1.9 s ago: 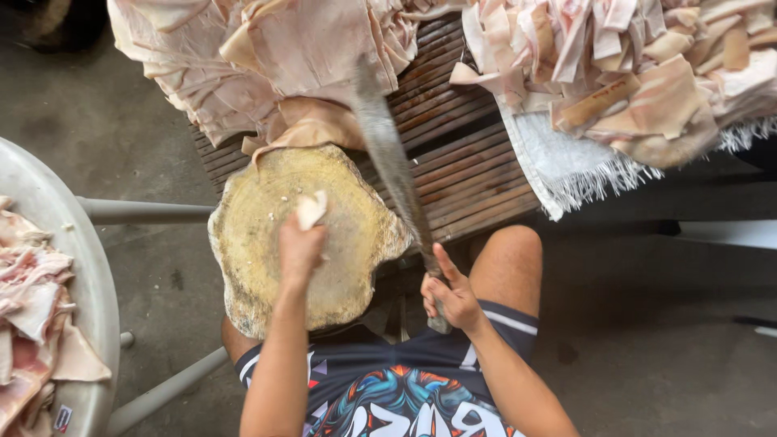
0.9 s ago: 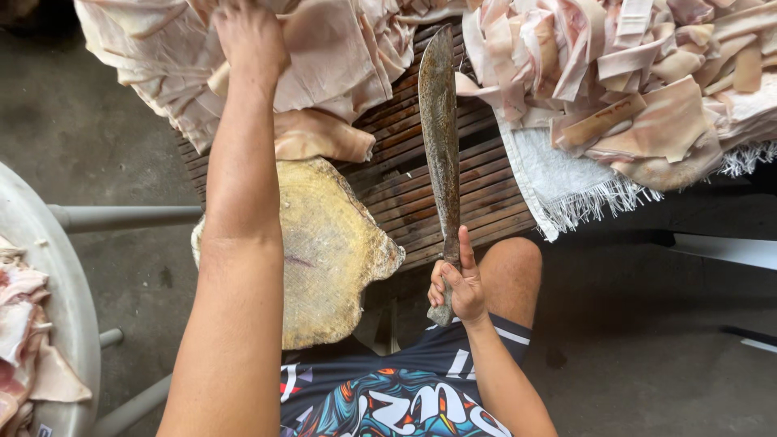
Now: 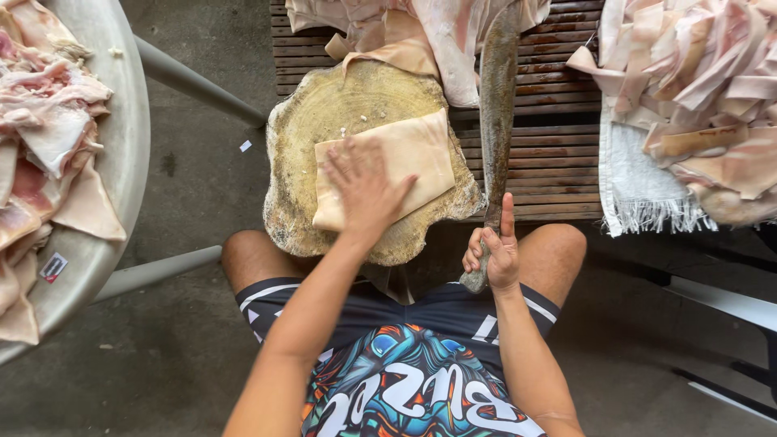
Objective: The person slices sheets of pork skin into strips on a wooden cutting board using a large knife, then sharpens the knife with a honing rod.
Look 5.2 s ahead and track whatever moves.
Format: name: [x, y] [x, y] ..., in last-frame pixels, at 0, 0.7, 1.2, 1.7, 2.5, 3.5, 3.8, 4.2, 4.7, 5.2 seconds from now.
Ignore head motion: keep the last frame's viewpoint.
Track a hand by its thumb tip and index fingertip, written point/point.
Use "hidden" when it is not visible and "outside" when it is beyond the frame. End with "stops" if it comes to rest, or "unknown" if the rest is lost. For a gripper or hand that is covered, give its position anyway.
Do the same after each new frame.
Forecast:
large machete-like knife: [495, 146] [479, 143] [447, 190] [417, 169] [398, 178] [390, 178] [418, 182] [382, 177] [383, 187] [373, 181]
rectangular pale pork skin sheet: [386, 168] [368, 168] [325, 136] [320, 181] [339, 175] [338, 174] [346, 186] [348, 180] [345, 183] [351, 183]
left hand: [415, 179]/[377, 138] [407, 163]/[397, 141] [295, 160]/[277, 138] [268, 195]/[275, 173] [290, 171]/[289, 161] [291, 182]/[289, 170] [304, 184]/[304, 174] [306, 184]/[302, 171] [306, 181]/[303, 168] [314, 186]/[315, 175]
right hand: [489, 232]/[511, 195] [479, 232]/[498, 194] [456, 239]/[462, 202] [438, 259]/[443, 219] [426, 267]/[426, 234] [425, 271]/[420, 242] [445, 267]/[446, 233] [413, 265]/[413, 230] [412, 268]/[408, 236] [413, 270]/[408, 241]

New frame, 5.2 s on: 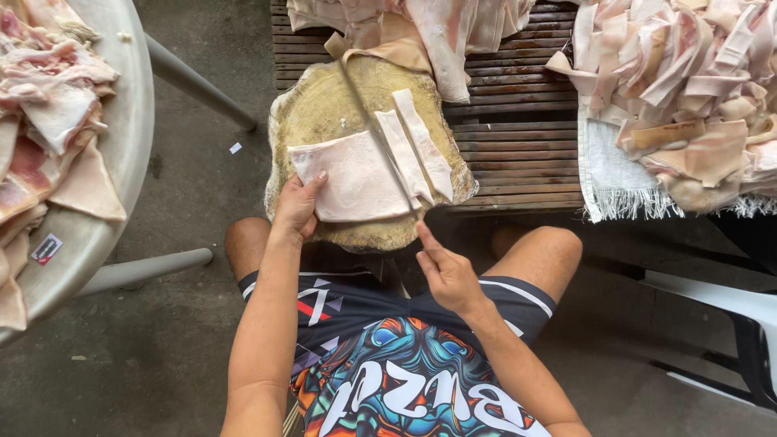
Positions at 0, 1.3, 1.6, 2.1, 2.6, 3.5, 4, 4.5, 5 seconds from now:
large machete-like knife: [391, 164] [372, 171] [375, 149] [374, 178] [365, 176] [383, 178] [356, 186] [422, 167] [508, 159]
rectangular pale pork skin sheet: [362, 171] [374, 162] [370, 168] [372, 162] [387, 164] [392, 163] [391, 152] [417, 155] [416, 163]
left hand: [325, 171]/[326, 161] [315, 177]/[313, 171] [314, 176]/[310, 169] [314, 179]/[309, 175] [334, 179]/[332, 178] [337, 183]/[336, 184] [319, 187]/[317, 187] [383, 163]/[366, 139] [359, 201]/[451, 173]
right hand: [422, 253]/[421, 223] [410, 257]/[409, 224] [424, 269]/[424, 230] [410, 261]/[407, 231] [403, 262]/[401, 228] [417, 256]/[413, 223] [394, 263]/[387, 229] [442, 254]/[450, 217] [492, 238]/[513, 208]

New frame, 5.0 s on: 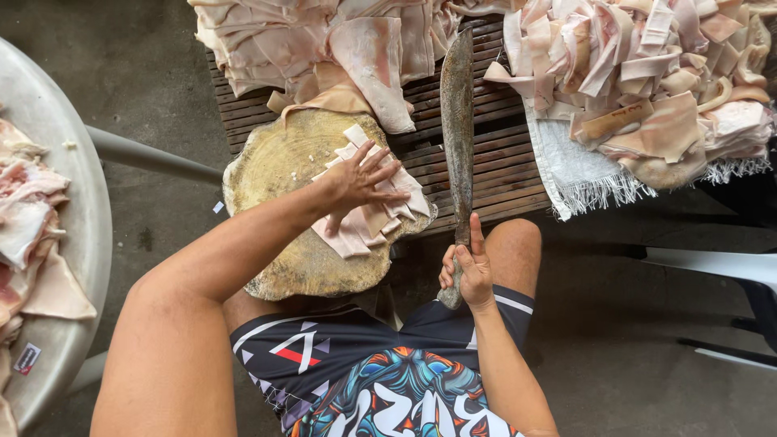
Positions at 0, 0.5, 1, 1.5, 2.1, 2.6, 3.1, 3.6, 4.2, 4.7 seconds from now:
large machete-like knife: [459, 170] [454, 171] [448, 163] [442, 170] [451, 167] [455, 174] [484, 173] [605, 165] [484, 147] [427, 186]
rectangular pale pork skin sheet: [368, 197] [356, 226] [361, 218] [379, 208] [372, 211] [372, 190] [395, 185] outside hidden hidden
pork skin sheet with red stamp: [370, 67] [370, 67] [370, 67] [370, 67] [370, 67] [370, 67] [370, 67] [370, 67] [416, 58] [348, 207]
left hand: [325, 242]/[410, 194] [308, 271]/[387, 220] [308, 276]/[387, 234] [353, 218]/[384, 190] [349, 227]/[350, 206] [357, 212]/[348, 188] [402, 199]/[384, 178] [559, 61]/[544, 27] [412, 66]/[395, 34] [353, 241]/[350, 195]
right hand: [461, 250]/[476, 215] [457, 248]/[470, 213] [455, 241]/[465, 206] [453, 244]/[460, 209] [460, 242]/[467, 208] [465, 242]/[470, 207] [490, 245]/[499, 213] [570, 232]/[590, 207] [485, 225]/[501, 190] [444, 244]/[449, 205]

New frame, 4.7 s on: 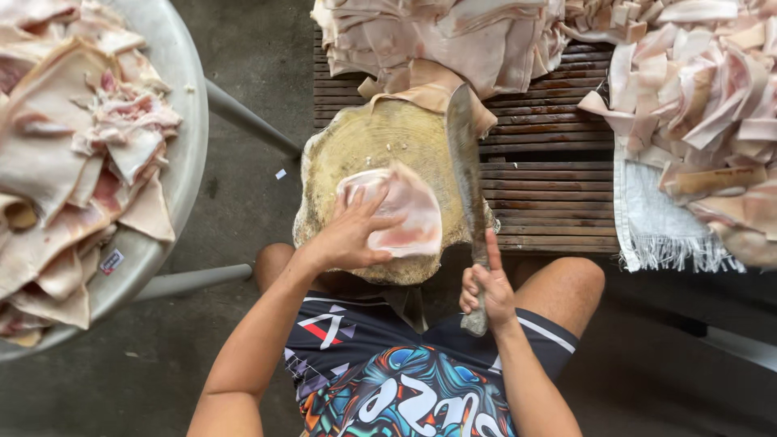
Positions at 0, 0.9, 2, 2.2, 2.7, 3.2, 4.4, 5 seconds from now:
large machete-like knife: [471, 206] [448, 208] [449, 201] [446, 205] [451, 208] [450, 202] [387, 208] [393, 212]
pork skin sheet with red stamp: [391, 212] [357, 194] [357, 222] [349, 211] [365, 232] [368, 232] [368, 230] [358, 220]
left hand: [389, 246]/[397, 201] [354, 249]/[379, 221] [367, 271]/[378, 251] [340, 232]/[340, 217] [327, 214]/[315, 192] [380, 173]/[372, 177] [327, 216]/[327, 208] [315, 219]/[315, 210]
right hand: [477, 267]/[489, 230] [468, 259]/[471, 226] [468, 258]/[472, 225] [466, 261]/[469, 229] [469, 260]/[473, 227] [469, 259]/[473, 226] [424, 294]/[422, 256] [429, 290]/[426, 258]

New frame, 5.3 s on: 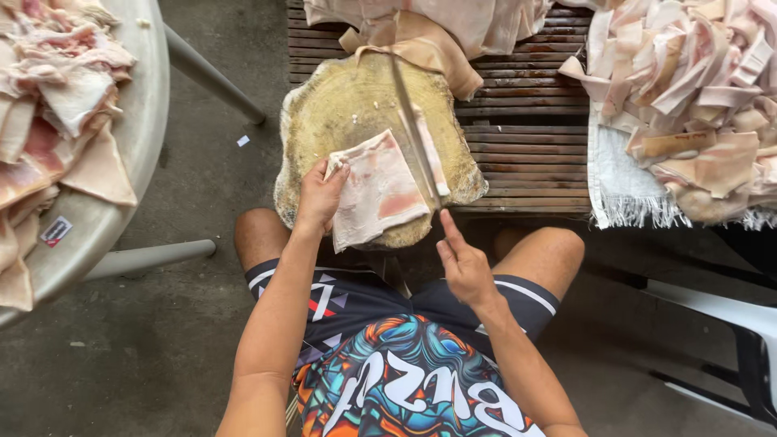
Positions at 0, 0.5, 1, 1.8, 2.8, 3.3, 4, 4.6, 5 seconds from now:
large machete-like knife: [424, 164] [419, 154] [403, 187] [389, 162] [408, 168] [408, 151] [436, 164] [407, 162] [353, 189]
pork skin sheet with red stamp: [374, 191] [379, 195] [372, 189] [369, 162] [370, 165] [370, 167] [370, 175] [384, 162] [384, 162]
left hand: [346, 167]/[346, 158] [336, 175]/[338, 165] [332, 174]/[334, 168] [344, 199]/[339, 192] [337, 208]/[331, 200] [341, 210]/[338, 203] [344, 209]/[341, 211] [332, 216]/[333, 215] [325, 193]/[319, 188]
right hand: [441, 246]/[447, 211] [449, 270]/[457, 230] [426, 265]/[424, 236] [419, 254]/[420, 220] [437, 249]/[440, 214] [422, 273]/[425, 246] [439, 287]/[453, 263] [440, 286]/[450, 254] [394, 271]/[386, 242]

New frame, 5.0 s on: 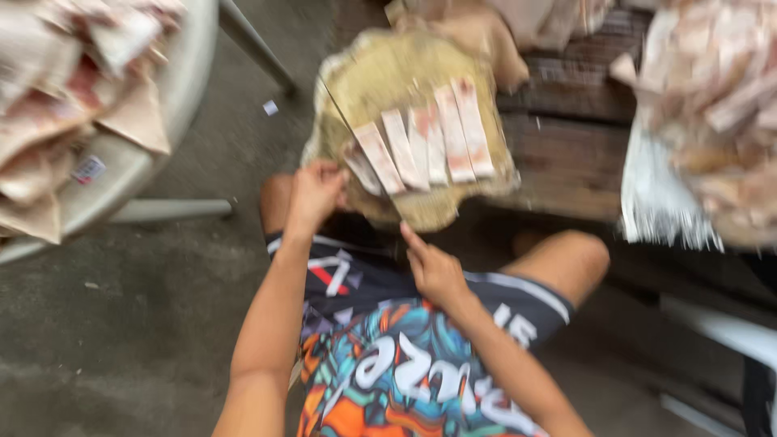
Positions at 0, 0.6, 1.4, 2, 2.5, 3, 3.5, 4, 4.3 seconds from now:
large machete-like knife: [375, 172] [382, 183] [525, 137] [482, 167] [478, 165] outside [570, 151] [531, 163] [542, 151]
pork skin sheet with red stamp: [415, 146] [414, 146] [449, 126] [440, 122] [430, 163] outside hidden hidden hidden
curled tan pork skin piece: [474, 36] [474, 36] [474, 36] [474, 36] [474, 36] [474, 36] [474, 36] [463, 30] outside
left hand: [346, 174]/[340, 169] [366, 174]/[357, 160] [494, 154]/[451, 92] [421, 133]/[413, 89] [421, 163]/[420, 137] outside [482, 62]/[485, 7] [477, 20]/outside outside
right hand: [409, 259]/[405, 229] [410, 254]/[417, 225] [496, 223]/[523, 195] [475, 231]/[488, 200] [476, 240]/[487, 206] [680, 242]/[747, 218] [559, 222]/[577, 191] [521, 228]/[540, 199] [530, 226]/[548, 196]

